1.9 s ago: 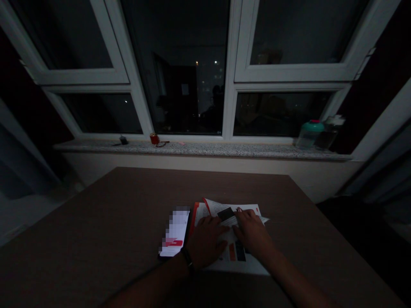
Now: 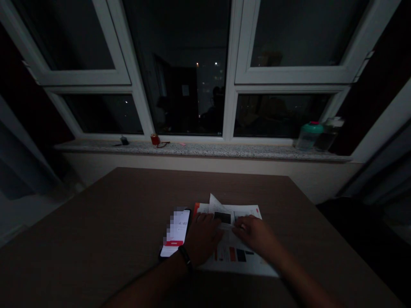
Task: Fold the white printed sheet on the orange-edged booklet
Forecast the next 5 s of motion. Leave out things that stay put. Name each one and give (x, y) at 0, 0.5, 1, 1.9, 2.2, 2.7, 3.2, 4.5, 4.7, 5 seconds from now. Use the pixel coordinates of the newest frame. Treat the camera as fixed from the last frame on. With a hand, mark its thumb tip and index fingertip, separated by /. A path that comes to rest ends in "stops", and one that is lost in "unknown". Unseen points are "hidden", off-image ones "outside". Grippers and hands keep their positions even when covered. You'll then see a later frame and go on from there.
left hand: (222, 231)/(223, 223) (222, 236)/(223, 224) (222, 244)/(226, 226) (222, 242)/(229, 233) (222, 242)/(229, 233) (222, 242)/(231, 233) (221, 243)/(231, 234) (225, 244)/(233, 237) stops
right hand: (235, 228)/(235, 229) (234, 234)/(233, 238) (235, 232)/(231, 228) (235, 238)/(232, 227) (236, 229)/(233, 222) (235, 240)/(231, 228) (235, 224)/(234, 221) (238, 229)/(232, 228) (238, 226)/(232, 225) (240, 226)/(233, 219)

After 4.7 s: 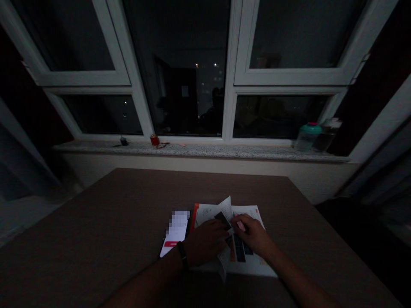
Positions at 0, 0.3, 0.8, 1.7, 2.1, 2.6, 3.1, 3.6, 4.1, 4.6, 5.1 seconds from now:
left hand: (226, 246)/(233, 237) (225, 246)/(232, 238) (225, 239)/(233, 232) (219, 241)/(230, 235) (214, 233)/(223, 230) (209, 228)/(214, 226) (213, 233)/(217, 224) (213, 233)/(217, 223) (212, 234)/(215, 231) (222, 242)/(227, 226) (221, 242)/(225, 229)
right hand: (237, 226)/(232, 225) (239, 227)/(232, 219) (234, 229)/(231, 224) (232, 238)/(229, 224) (232, 246)/(226, 221) (233, 246)/(226, 222) (231, 249)/(225, 223) (231, 249)/(224, 223) (232, 249)/(225, 224) (232, 240)/(223, 227) (239, 241)/(233, 224)

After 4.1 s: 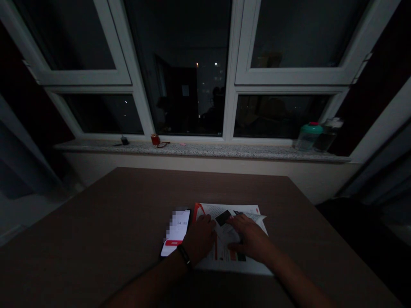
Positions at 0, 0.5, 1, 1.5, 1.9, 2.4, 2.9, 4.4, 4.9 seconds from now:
left hand: (213, 233)/(216, 231) (223, 241)/(227, 225) (222, 241)/(225, 228) (223, 241)/(227, 225) (223, 242)/(228, 226) (222, 243)/(227, 226) (221, 243)/(226, 226) (221, 237)/(229, 222) (221, 238)/(229, 223)
right hand: (233, 248)/(226, 223) (233, 239)/(224, 226) (239, 240)/(234, 223) (243, 234)/(241, 223) (244, 240)/(238, 225) (245, 237)/(237, 228) (246, 232)/(238, 227) (233, 228)/(232, 216) (232, 237)/(235, 234)

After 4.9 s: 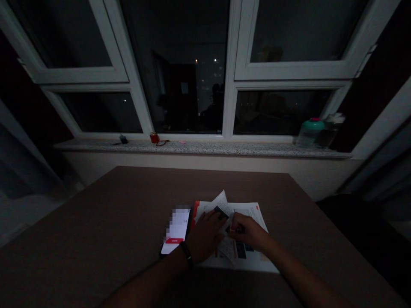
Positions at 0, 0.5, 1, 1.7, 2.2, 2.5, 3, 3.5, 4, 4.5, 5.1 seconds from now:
white printed sheet: (223, 224) (222, 219) (217, 216) (216, 214) (215, 214) (216, 214) (216, 214) (216, 214) (218, 215) stops
left hand: (221, 235)/(229, 220) (223, 235)/(227, 216) (223, 236)/(230, 226) (224, 239)/(230, 221) (224, 240)/(230, 222) (223, 240)/(230, 222) (224, 241)/(230, 222) stops
right hand: (232, 235)/(235, 232) (231, 226)/(235, 224) (232, 232)/(235, 229) (232, 240)/(236, 237) (232, 234)/(240, 235) (231, 230)/(236, 229) (234, 245)/(237, 242) (231, 236)/(236, 234) (233, 231)/(238, 229) stops

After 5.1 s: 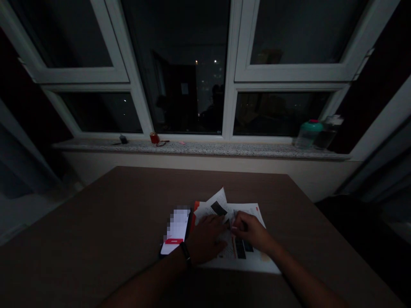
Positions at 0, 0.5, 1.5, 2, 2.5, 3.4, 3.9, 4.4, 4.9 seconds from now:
white printed sheet: (219, 217) (222, 228) (224, 235) (223, 244) (223, 245) (223, 250) (223, 253) (218, 259) (217, 258)
left hand: (224, 245)/(231, 228) (227, 248)/(231, 228) (227, 248)/(234, 231) (227, 250)/(233, 232) (227, 251)/(232, 230) (227, 247)/(231, 234) (227, 252)/(233, 233) (228, 253)/(230, 243) (227, 241)/(232, 235)

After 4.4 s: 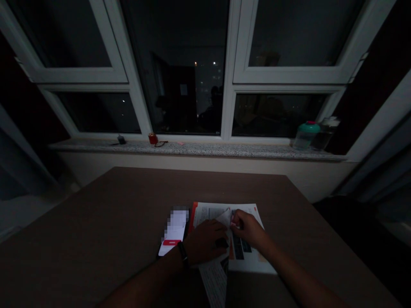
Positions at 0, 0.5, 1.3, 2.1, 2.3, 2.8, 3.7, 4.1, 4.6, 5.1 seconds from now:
white printed sheet: (216, 260) (216, 259) (215, 261) (214, 262) (213, 262) (211, 263) (208, 264) (210, 263) stops
left hand: (227, 254)/(229, 244) (225, 242)/(231, 237) (226, 244)/(232, 237) (226, 245)/(232, 237) (227, 244)/(232, 239) (225, 249)/(233, 237) (224, 249)/(231, 242) (224, 248)/(233, 235) (223, 248)/(232, 233) (223, 248)/(231, 229)
right hand: (234, 227)/(236, 226) (233, 226)/(236, 226) (233, 223)/(235, 223) (233, 223)/(235, 223) (232, 226)/(236, 225) (233, 219)/(237, 219) (238, 213)/(240, 215) (236, 215)/(239, 217) (234, 220)/(237, 221) (233, 224)/(236, 225)

